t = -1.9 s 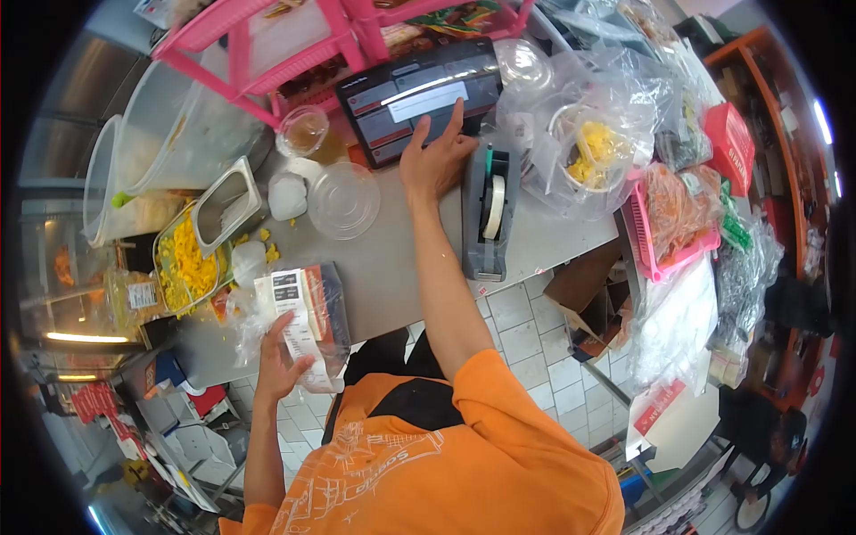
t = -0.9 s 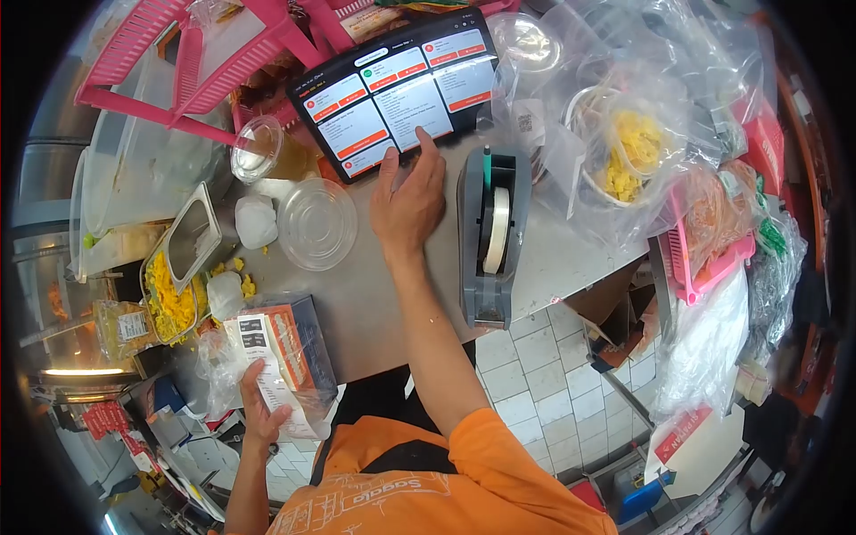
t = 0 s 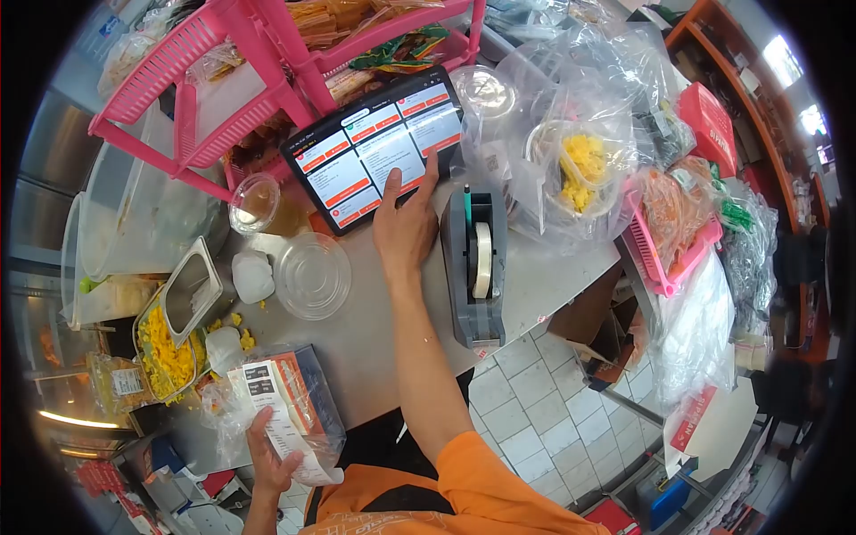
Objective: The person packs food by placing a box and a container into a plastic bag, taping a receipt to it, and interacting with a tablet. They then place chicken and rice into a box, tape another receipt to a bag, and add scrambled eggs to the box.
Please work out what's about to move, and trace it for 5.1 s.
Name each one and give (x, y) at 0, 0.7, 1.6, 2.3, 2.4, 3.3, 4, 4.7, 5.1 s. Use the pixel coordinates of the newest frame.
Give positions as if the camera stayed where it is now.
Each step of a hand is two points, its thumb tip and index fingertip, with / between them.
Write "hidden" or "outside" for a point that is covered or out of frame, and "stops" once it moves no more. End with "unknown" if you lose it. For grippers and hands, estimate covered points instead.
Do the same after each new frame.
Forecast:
bagged food box with receipt attached: (286, 408) (287, 403) (282, 406) (285, 405) (283, 405) (288, 396) (297, 395) (659, 369) (734, 332)
left hand: (301, 454)/(266, 410) (302, 454)/(266, 411) (302, 454)/(266, 411) (296, 443)/(269, 408) (295, 443)/(269, 408) (302, 468)/(262, 424) (302, 478)/(255, 427) (393, 288)/(384, 261) (392, 322)/(377, 305)
right hand: (398, 174)/(437, 157) (400, 180)/(438, 161) (386, 195)/(397, 192) (358, 234)/(363, 231) (358, 314)/(365, 311) (412, 395)/(417, 397) (352, 433)/(369, 388) (676, 418)/(676, 390) (746, 369)/(738, 352)

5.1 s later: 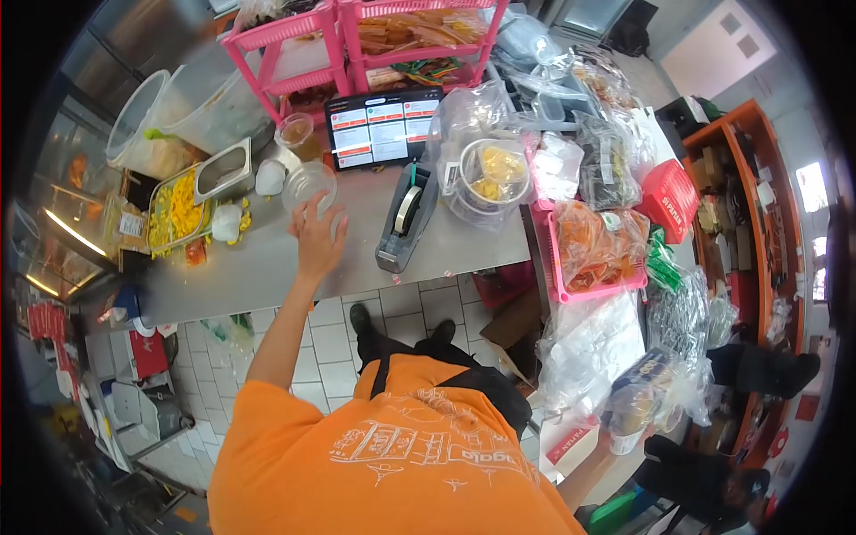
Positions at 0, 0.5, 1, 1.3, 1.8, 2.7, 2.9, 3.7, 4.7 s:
bagged food box with receipt attached: (649, 391) (641, 357) hidden hidden hidden (635, 360) stops
orange and blue Mang Katsu box: (120, 302) (120, 302) (120, 302) (124, 306) (139, 304) (169, 286) stops
long white paper receipt: (143, 326) (143, 326) (143, 326) (142, 325) (248, 269) (352, 235) (355, 231) (363, 240) (314, 262)
clear bag holding a bowl of scrambled egg: (488, 171) (488, 171) (488, 171) (488, 171) (488, 171) (488, 171) (488, 171) (510, 168) (106, 243)
left hand: (346, 222)/(342, 208) (327, 386)/(327, 382) (155, 370)/(153, 372) (112, 315)/(111, 315) (127, 318)/(126, 312) (351, 252)/(347, 212) (352, 250)/(348, 210) (350, 253)/(342, 213) (292, 254)/(274, 229)
right hand: (645, 420)/(640, 400) (647, 365)/(644, 362) (248, 313)/(248, 306) (136, 340)/(129, 331) (233, 299)/(231, 287) (367, 142)/(400, 129) (379, 140)/(413, 129) (517, 130)/(524, 124) (60, 199)/(66, 199)

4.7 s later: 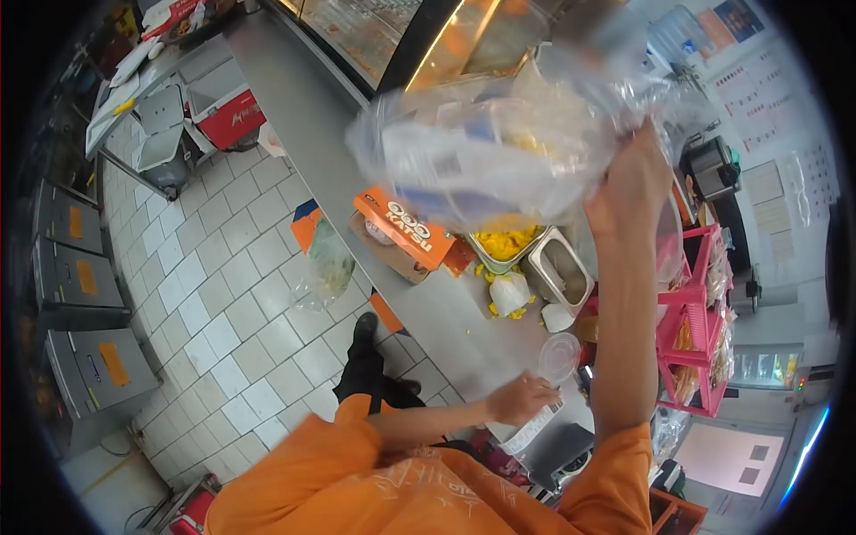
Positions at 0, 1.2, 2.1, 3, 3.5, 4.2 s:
long white paper receipt: (532, 425) hidden hidden (476, 495) (538, 471) (548, 439)
left hand: (537, 413)/(556, 396) (477, 354)/(482, 350) (391, 395)/(395, 401) (501, 485)/(511, 495) (537, 471)/(536, 477) (542, 462)/(566, 445)
right hand: (641, 109)/(613, 99) (536, 121)/(577, 123) (331, 474)/(330, 475) (469, 531)/(494, 524) (538, 499)/(551, 492) (534, 469)/(520, 471)

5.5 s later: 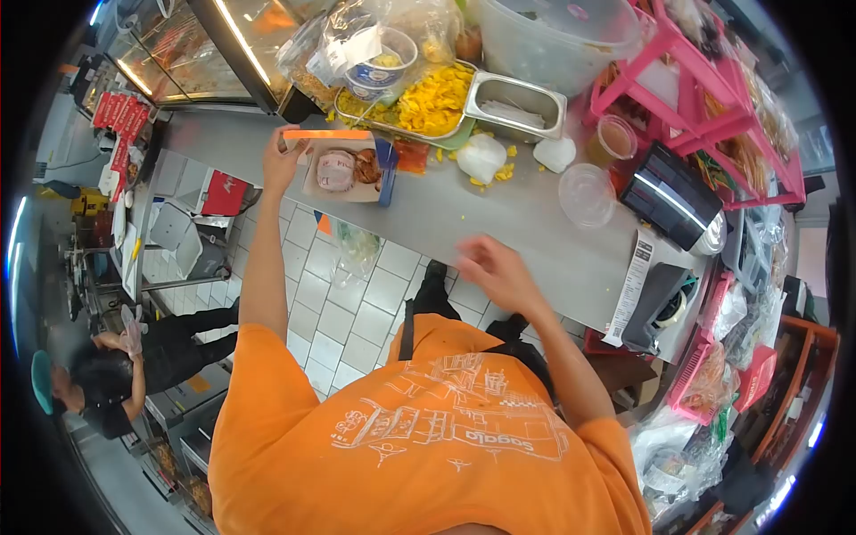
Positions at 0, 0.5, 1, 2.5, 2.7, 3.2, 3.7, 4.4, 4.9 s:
orange and blue Mang Katsu box: (342, 165) (448, 220) (471, 211) (471, 211) (474, 205) (486, 220) (493, 223) (484, 210) (483, 218)
left hand: (308, 149)/(302, 136) (406, 202)/(414, 187) (608, 318)/(623, 300) (533, 272)/(536, 250) (442, 179)/(439, 163) (429, 217)/(440, 195) (431, 202)/(445, 181) (430, 171)/(444, 162) (443, 196)/(458, 185)
right hand: (462, 265)/(463, 252) (504, 255)/(511, 242) (701, 291)/(704, 289) (695, 289)/(706, 284) (707, 294)/(720, 292) outside (553, 46)/(560, 44) (500, 231)/(512, 218) (782, 192)/(780, 183)

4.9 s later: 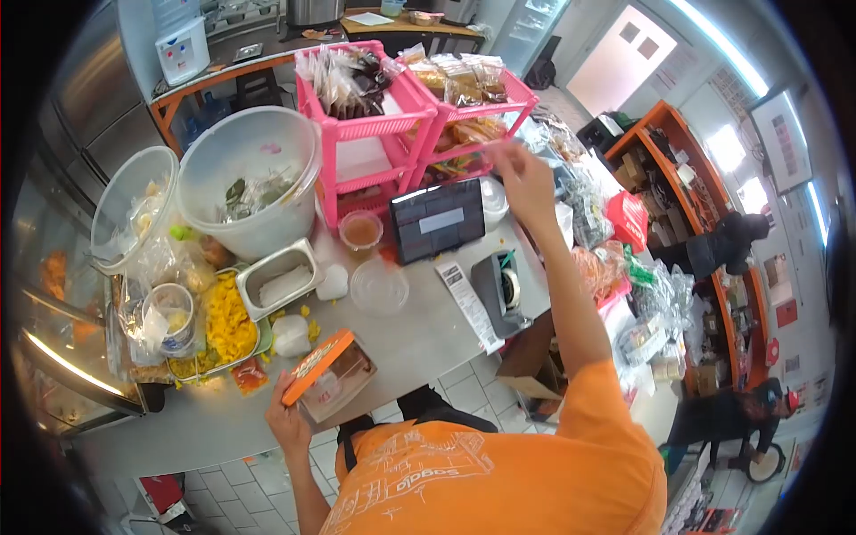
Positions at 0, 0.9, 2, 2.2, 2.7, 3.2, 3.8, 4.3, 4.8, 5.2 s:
bagged food box with receipt attached: (643, 339) (643, 339) (643, 339) (643, 339) (643, 339) (643, 339) (643, 339) (633, 343) (715, 348) (676, 346)
orange and blue Mang Katsu box: (329, 376) (338, 369) (352, 362) (355, 359) (365, 358) (365, 357) (367, 356) (361, 361) stops
left hand: (292, 395)/(292, 379) (299, 403)/(296, 380) (372, 392)/(364, 358) (376, 382)/(361, 351) (387, 384)/(375, 355) (388, 379)/(369, 355) (369, 371)/(365, 354) (551, 405)/(549, 404) (559, 407)/(553, 409) (630, 372)/(637, 361)
right hand: (496, 155)/(491, 147) (372, 339)/(370, 332) (386, 376)/(366, 356) (479, 329)/(479, 318) (519, 328)/(514, 332) (391, 376)/(393, 385) (521, 404)/(522, 400) (650, 322)/(658, 319) (735, 345)/(733, 339) (691, 341)/(697, 338)

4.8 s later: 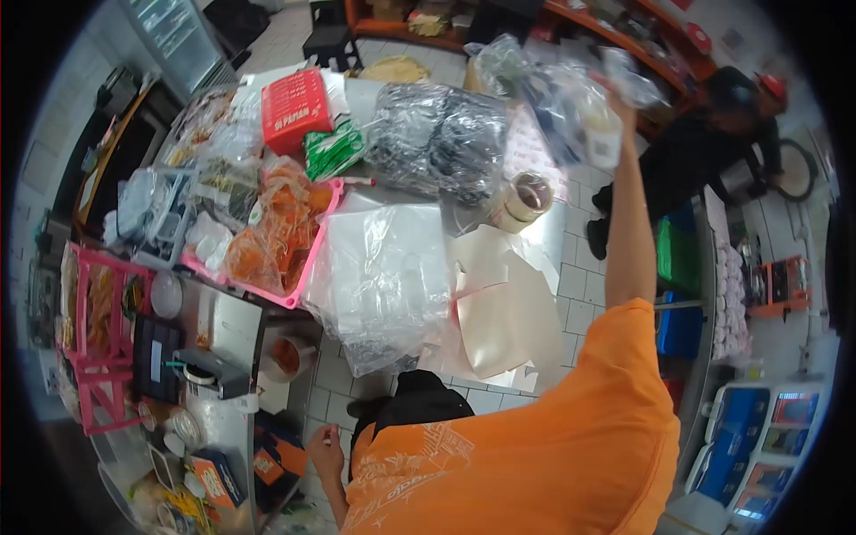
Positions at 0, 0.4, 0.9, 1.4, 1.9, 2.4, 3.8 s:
bagged food box with receipt attached: (575, 114) (527, 145) (537, 152) (537, 152) (537, 152) (537, 152) hidden
clear plastic carrier bag: hidden hidden (397, 316) (404, 323) (462, 398) (318, 430) (221, 530)
left hand: (334, 428)/(335, 429) (386, 326)/(382, 303) (360, 289)/(365, 281) (382, 333)/(389, 305) (406, 353)/(382, 300) (294, 472)/(271, 422) outside
right hand: (606, 82)/(597, 75) (540, 123)/(548, 110) (408, 299)/(403, 286) (412, 310)/(406, 296) (532, 331)/(518, 326) (308, 354)/(292, 357) (201, 489)/(209, 497)

